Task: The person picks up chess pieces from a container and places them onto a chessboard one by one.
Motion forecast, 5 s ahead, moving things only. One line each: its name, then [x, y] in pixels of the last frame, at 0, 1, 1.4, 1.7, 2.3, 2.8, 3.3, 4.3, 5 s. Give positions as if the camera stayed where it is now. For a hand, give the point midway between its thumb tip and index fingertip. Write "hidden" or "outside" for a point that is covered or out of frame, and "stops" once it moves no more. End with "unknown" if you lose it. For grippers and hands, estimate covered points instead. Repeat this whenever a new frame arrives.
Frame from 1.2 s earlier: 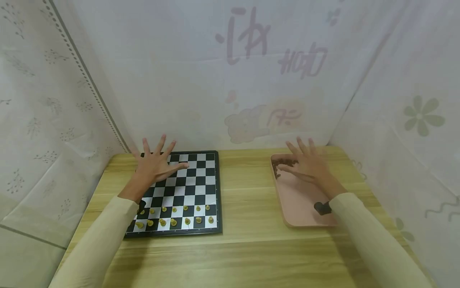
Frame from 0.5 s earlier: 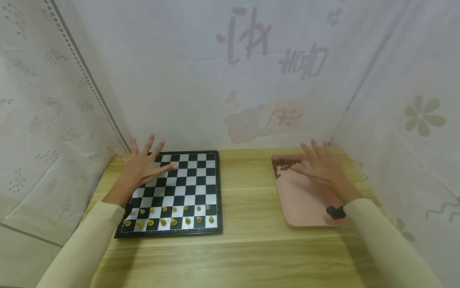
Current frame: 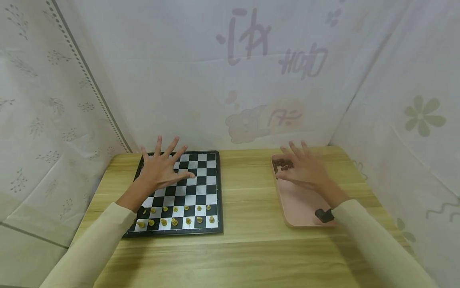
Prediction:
black and white chessboard: [178, 190] [178, 190] [178, 190] [178, 190] [176, 190] [176, 191] [182, 193] [211, 198] [210, 198]
left hand: [197, 159] [202, 174] [157, 169] [137, 179] [138, 192] [138, 194] [145, 196] [176, 201] [176, 202]
right hand: [288, 161] [247, 184] [233, 195] [229, 200] [225, 204] [225, 204] [233, 206] [265, 214] [264, 215]

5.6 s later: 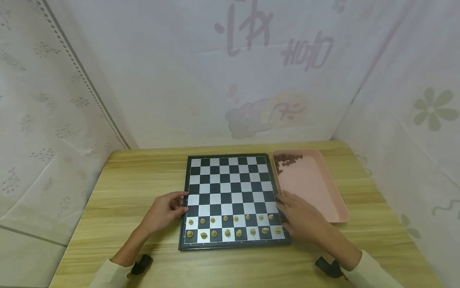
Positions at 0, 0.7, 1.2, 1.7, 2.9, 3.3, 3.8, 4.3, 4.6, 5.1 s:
left hand: [195, 202] [195, 203] [191, 187] [192, 168] [193, 177] [196, 176] stops
right hand: [289, 214] [286, 212] [293, 185] [299, 159] [290, 159] [298, 156] [303, 156] [297, 162] [292, 162] [293, 165]

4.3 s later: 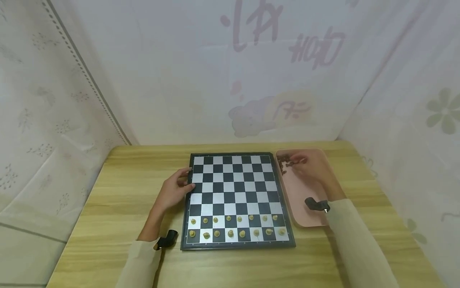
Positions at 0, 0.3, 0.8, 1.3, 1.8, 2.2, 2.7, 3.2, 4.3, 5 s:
dark brown chess rook: hidden hidden hidden hidden hidden hidden [284, 161] [277, 156] [244, 149] [221, 151]
right hand: [301, 162] [297, 162] [298, 165] [298, 165] [299, 164] [297, 162] [295, 160] [285, 155] [251, 151] [229, 152]

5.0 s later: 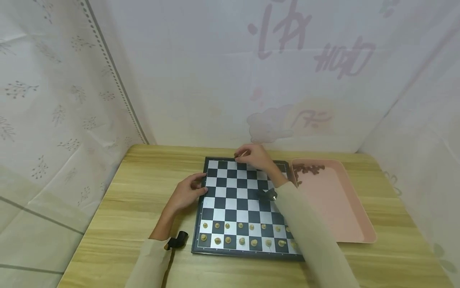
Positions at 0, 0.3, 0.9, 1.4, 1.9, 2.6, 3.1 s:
dark brown chess rook: [236, 156] [226, 159] [216, 162] stops
right hand: [243, 157] [232, 160] [222, 163] [220, 164] [220, 165] [231, 164] [255, 164]

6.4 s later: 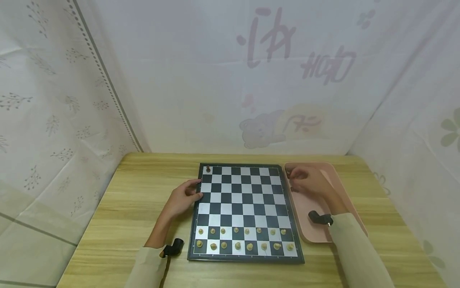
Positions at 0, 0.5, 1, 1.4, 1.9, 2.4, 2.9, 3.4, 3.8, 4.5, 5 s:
dark brown chess knight: [290, 178] [289, 174] [280, 169] [271, 168] [256, 168] [242, 167] [230, 167] [221, 168] [218, 169] stops
right hand: [301, 180] [297, 172] [288, 168] [279, 167] [263, 167] [250, 168] [237, 170] [228, 170] [226, 170] [227, 170] [240, 167]

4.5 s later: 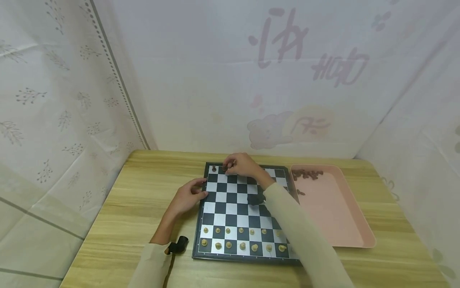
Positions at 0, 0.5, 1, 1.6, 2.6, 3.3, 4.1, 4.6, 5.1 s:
right hand: [232, 170] [246, 167] [276, 168] [307, 169] [306, 171] [310, 171] [327, 174] [326, 174] [331, 168]

